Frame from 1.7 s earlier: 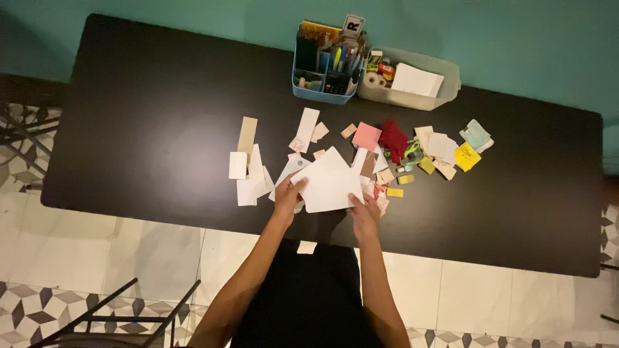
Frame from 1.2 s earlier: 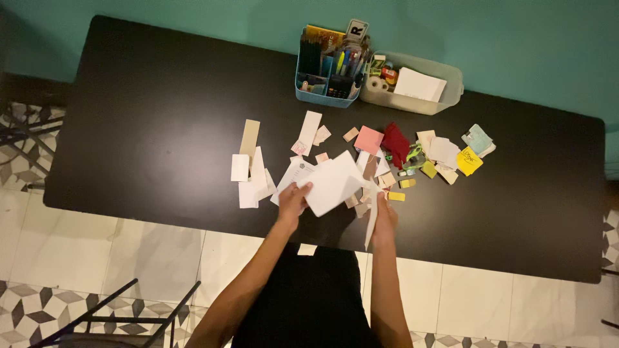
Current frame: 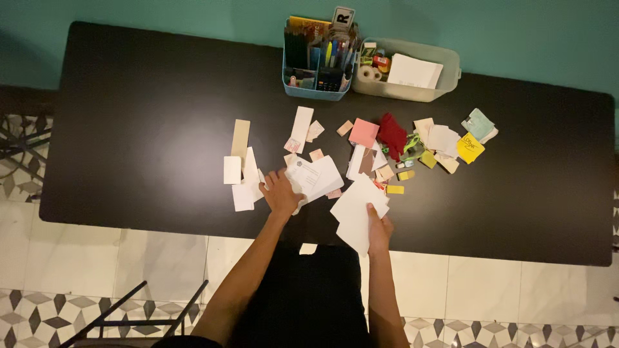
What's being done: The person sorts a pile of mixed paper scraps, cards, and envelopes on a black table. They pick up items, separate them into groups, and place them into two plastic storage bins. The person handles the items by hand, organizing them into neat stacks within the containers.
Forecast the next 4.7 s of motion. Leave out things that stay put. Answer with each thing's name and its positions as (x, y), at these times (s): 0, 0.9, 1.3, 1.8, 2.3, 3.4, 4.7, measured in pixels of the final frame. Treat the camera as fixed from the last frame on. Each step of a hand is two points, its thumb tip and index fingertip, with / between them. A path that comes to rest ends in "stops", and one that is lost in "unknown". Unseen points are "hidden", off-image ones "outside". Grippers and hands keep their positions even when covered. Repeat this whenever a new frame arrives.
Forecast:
white paper sheet: (358, 222) (355, 212) (370, 219) (368, 220) (342, 201) (350, 209) (379, 190)
printed sheet with round logo: (308, 181) (315, 182) (350, 212) (346, 211) hidden hidden hidden
plain white paper sheet: (329, 176) (327, 177) (326, 177) (323, 186) (324, 196) hidden hidden
left hand: (305, 197)/(283, 170) (341, 200)/(332, 204) (319, 194)/(306, 164) (313, 192)/(305, 177) (326, 193)/(323, 194) (329, 189)/(324, 177) (367, 168)/(376, 163)
right hand: (371, 205)/(368, 206) (369, 204)/(366, 199) (380, 213)/(383, 208) (379, 212)/(378, 206) (358, 193)/(355, 184) (362, 198)/(365, 188) (387, 193)/(386, 186)

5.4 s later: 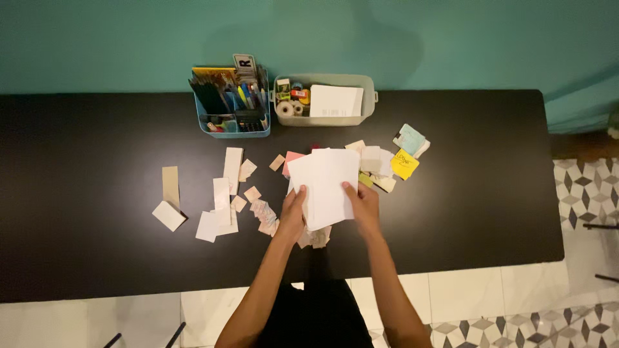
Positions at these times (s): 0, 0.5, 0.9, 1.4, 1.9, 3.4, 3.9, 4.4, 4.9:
white paper sheet: (329, 188) (356, 75) (340, 104) (338, 104) (338, 98) hidden hidden hidden hidden
white sheet with faint writing: hidden hidden hidden hidden (325, 147) (339, 97) (339, 97) hidden hidden
printed sheet with round logo: hidden hidden hidden hidden hidden (323, 126) (350, 64) (340, 88) (338, 72)
plain white paper sheet: hidden hidden hidden hidden (290, 146) (283, 149) (296, 169) (298, 169) (308, 153)
left hand: (304, 187)/(311, 184) (280, 188)/(286, 181) (278, 191)/(285, 186) (282, 180)/(292, 175) (302, 159)/(304, 154) (299, 162)/(300, 159) (290, 173)/(291, 171) (285, 173)/(292, 172) (295, 160)/(303, 158)
right hand: (345, 184)/(341, 187) (377, 76)/(377, 77) (349, 95)/(348, 92) (350, 96)/(353, 87) (337, 140)/(341, 139) (335, 142)/(331, 135) (371, 72)/(371, 68) (345, 89)/(341, 88) (338, 121)/(331, 116)

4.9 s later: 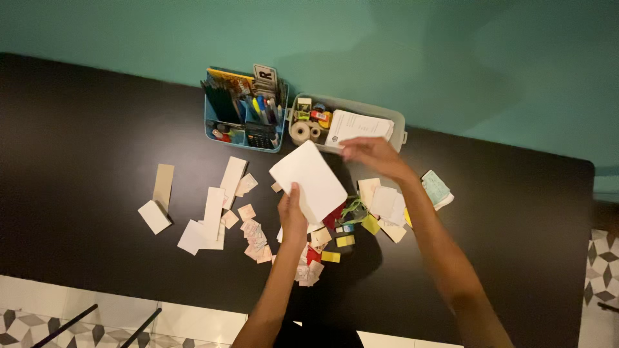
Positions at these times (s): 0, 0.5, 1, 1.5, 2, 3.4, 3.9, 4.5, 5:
plain white paper sheet: (309, 182) (364, 119) (355, 131) stops
brown and white card: hidden hidden (296, 218) (282, 215) (262, 218) (249, 225) (267, 223) (306, 215) (317, 215)
white card with dark picture: hidden (307, 214) (307, 214) (307, 214) (294, 212) (298, 211) (304, 222) (316, 231) (330, 234)
left hand: (294, 186)/(303, 182) (288, 198)/(288, 190) (307, 231)/(280, 207) (291, 228)/(269, 206) (277, 228)/(254, 212) (251, 226)/(254, 216) (260, 221)/(270, 213) (309, 221)/(324, 218) (327, 221)/(328, 205)
right hand: (348, 153)/(341, 147) (388, 113)/(388, 110) (374, 126)/(374, 122) (377, 137)/(373, 130) (300, 215)/(309, 203) (297, 224)/(314, 206) (309, 232)/(309, 228) (320, 239)/(315, 237) (333, 237)/(321, 242)

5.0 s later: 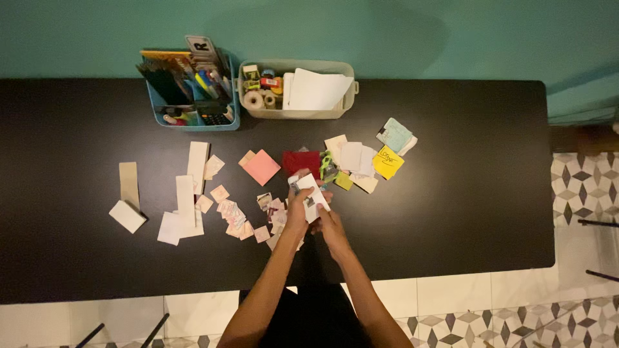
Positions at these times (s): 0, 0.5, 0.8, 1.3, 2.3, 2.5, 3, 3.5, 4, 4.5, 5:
brown and white card: (300, 185) (293, 184) (293, 183) (292, 185) hidden hidden hidden hidden hidden (296, 174) (287, 165)
white card with dark picture: (311, 197) (307, 198) (307, 199) (306, 200) hidden hidden hidden hidden (324, 194) (318, 186) (311, 176)
bunch of small white paper slips: (358, 159) (358, 159) (361, 154) (379, 158) (373, 181) (382, 182) (376, 179) (376, 179) (376, 179) (367, 181) (367, 174)
left hand: (310, 188)/(309, 173) (302, 185)/(301, 174) (301, 185)/(302, 174) (300, 185)/(300, 174) (338, 181)/(328, 168) (327, 178)/(321, 168) (327, 184)/(334, 176) (316, 191)/(320, 183) (314, 181)/(320, 177) (306, 176)/(302, 164) (299, 168)/(293, 155)
right hand: (320, 204)/(310, 212) (363, 165)/(375, 164) (347, 166)/(375, 158) (376, 165)/(382, 163) (378, 188)/(375, 189) (387, 188)/(384, 188) (334, 203)/(341, 198) (384, 174)/(381, 172) (333, 196)/(335, 191) (377, 193)/(378, 188) (332, 108)/(332, 99)

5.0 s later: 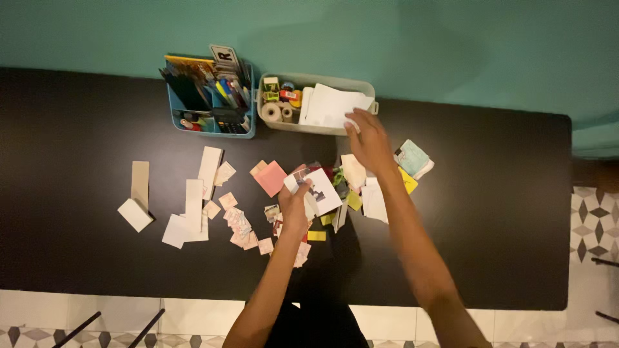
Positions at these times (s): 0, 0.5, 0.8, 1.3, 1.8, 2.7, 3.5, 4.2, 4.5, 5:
brown and white card: (298, 178) (291, 176) (289, 173) (292, 163) (295, 169) (298, 159) (329, 104) (336, 115) stops
white card with dark picture: (321, 191) (316, 188) (315, 184) (319, 174) (333, 107) (342, 116) (338, 123) hidden hidden hidden
left hand: (309, 183)/(305, 168) (302, 178)/(297, 166) (300, 175)/(295, 162) (304, 163)/(298, 149) (291, 154)/(289, 143) (278, 147)/(289, 137) (313, 111)/(315, 96) (324, 115)/(324, 110) (320, 112)/(324, 102) (332, 137)/(338, 126)
right hand: (349, 127)/(349, 116) (339, 120)/(337, 100) (341, 117)/(341, 114) (337, 124)/(335, 120) (347, 105)/(348, 100) (352, 109)/(351, 100) (349, 105)/(343, 102) (362, 108)/(357, 100) (414, 110)/(414, 104) (406, 172)/(426, 148)

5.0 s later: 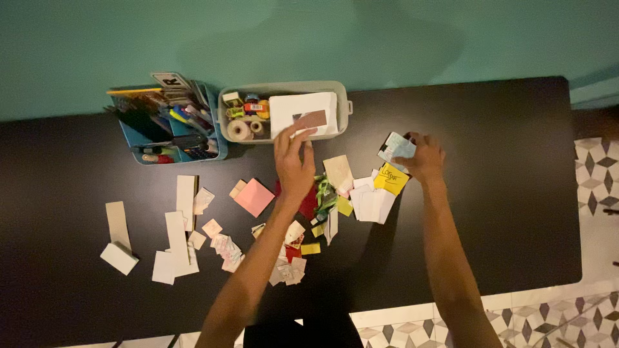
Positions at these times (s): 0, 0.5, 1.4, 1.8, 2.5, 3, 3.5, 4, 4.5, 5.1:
light teal card bundle: (398, 150) (405, 151) (312, 111) (312, 112) (312, 125) (313, 124) (312, 125) hidden hidden hidden
cream folded paper: (339, 173) (339, 173) (339, 173) (339, 173) (339, 173) (338, 173) (359, 152) (328, 139) (311, 120) (311, 126)
left hand: (308, 144)/(312, 133) (322, 172)/(328, 160) (299, 115)/(296, 108) (302, 116)/(291, 106) (292, 122)/(284, 121) (296, 120)/(283, 124) (280, 115)/(281, 109) (325, 127)/(319, 121) (304, 115)/(299, 112) (301, 123)/(297, 117)
right hand: (394, 163)/(411, 136) (406, 156)/(416, 145) (353, 112)/(352, 95) (378, 121)/(377, 111) (364, 155)/(362, 148) (339, 181)/(354, 162) (373, 152)/(375, 149) (341, 128)/(341, 117) (355, 135)/(352, 123) (353, 173)/(356, 163)

